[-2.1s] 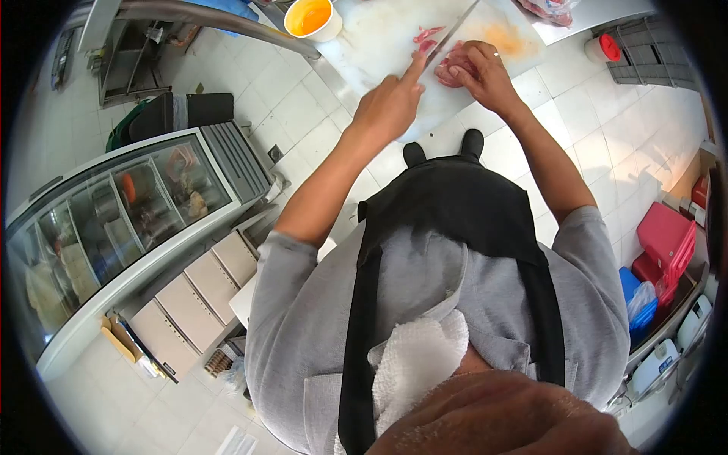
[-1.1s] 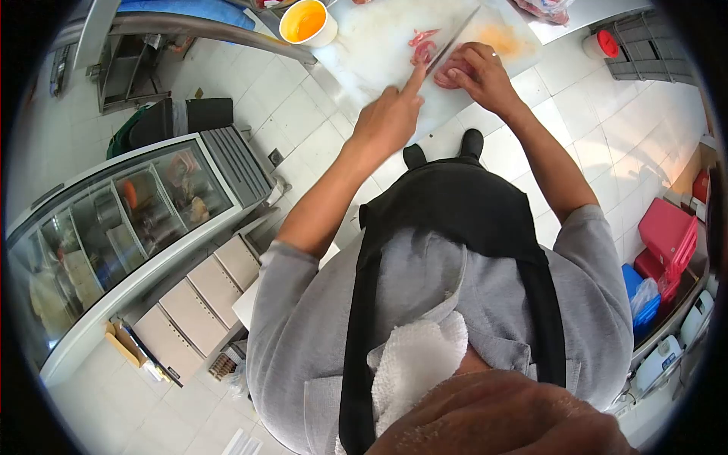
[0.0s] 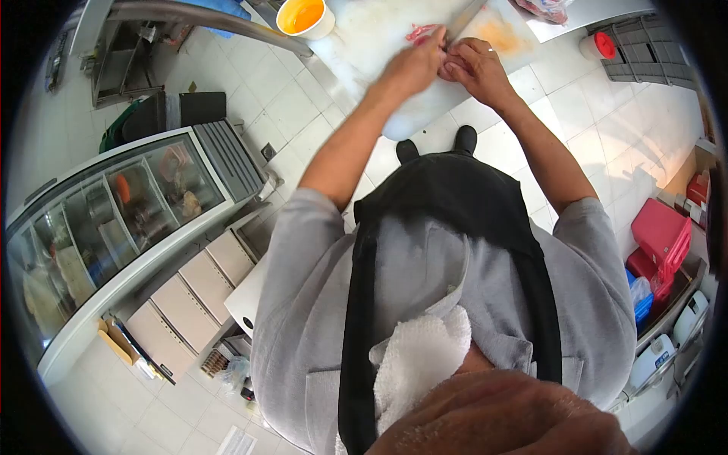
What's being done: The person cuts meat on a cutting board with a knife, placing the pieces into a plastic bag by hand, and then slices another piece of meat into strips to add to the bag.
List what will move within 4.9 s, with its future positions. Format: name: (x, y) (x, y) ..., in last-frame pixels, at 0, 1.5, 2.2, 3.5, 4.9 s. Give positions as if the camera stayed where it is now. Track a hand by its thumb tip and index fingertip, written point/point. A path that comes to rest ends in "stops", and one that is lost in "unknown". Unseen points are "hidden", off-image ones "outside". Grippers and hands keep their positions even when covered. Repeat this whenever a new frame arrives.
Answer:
yellow-handled knife: (453, 31) (439, 68) (456, 54) (455, 21) (475, 33)
small chunk of raw meat: (454, 65) (457, 65) (460, 65) (464, 64) (473, 63)
left hand: (436, 62)/(436, 35) (423, 107)/(423, 75) (436, 97)/(439, 64) (444, 59)/(442, 26) (460, 63)/(460, 35)
right hand: (453, 66)/(452, 55) (455, 63)/(460, 55) (458, 64)/(463, 59) (465, 63)/(468, 55) (476, 64)/(475, 61)

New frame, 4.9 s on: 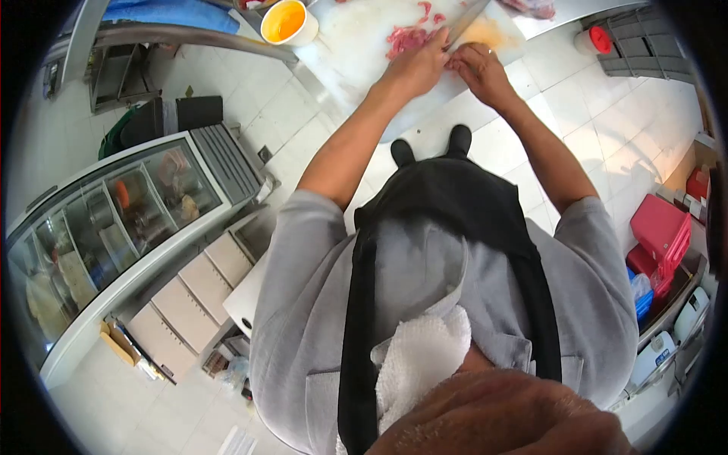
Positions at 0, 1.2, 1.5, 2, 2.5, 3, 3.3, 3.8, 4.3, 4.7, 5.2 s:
yellow-handled knife: (455, 32) (389, 122) (361, 175) (383, 187) (390, 180) (408, 151) (425, 129) (421, 131) (420, 124) (420, 127) (406, 181)
bunch of raw meat strips: (407, 41) (407, 41) (404, 54) (410, 64) (395, 61) outside outside outside outside hidden hidden
clear plastic bag of meat: (529, 8) (529, 8) (529, 8) (529, 8) (529, 8) (529, 8) (529, 8) outside outside outside outside
left hand: (440, 63)/(439, 35) (378, 168)/(356, 150) (391, 228)/(366, 232) (421, 233)/(400, 240) (425, 225)/(406, 231) (433, 209)/(413, 213) (444, 192)/(422, 193) (441, 186)/(420, 187) (438, 183)/(418, 184) (437, 187)/(417, 188) (431, 227)/(415, 232)
right hand: (457, 63)/(456, 61) (453, 53)/(433, 16) (405, 53)/(391, 11) (445, 91)/(408, 47) (393, 81)/(387, 74) outside outside outside outside outside (419, 1)/outside

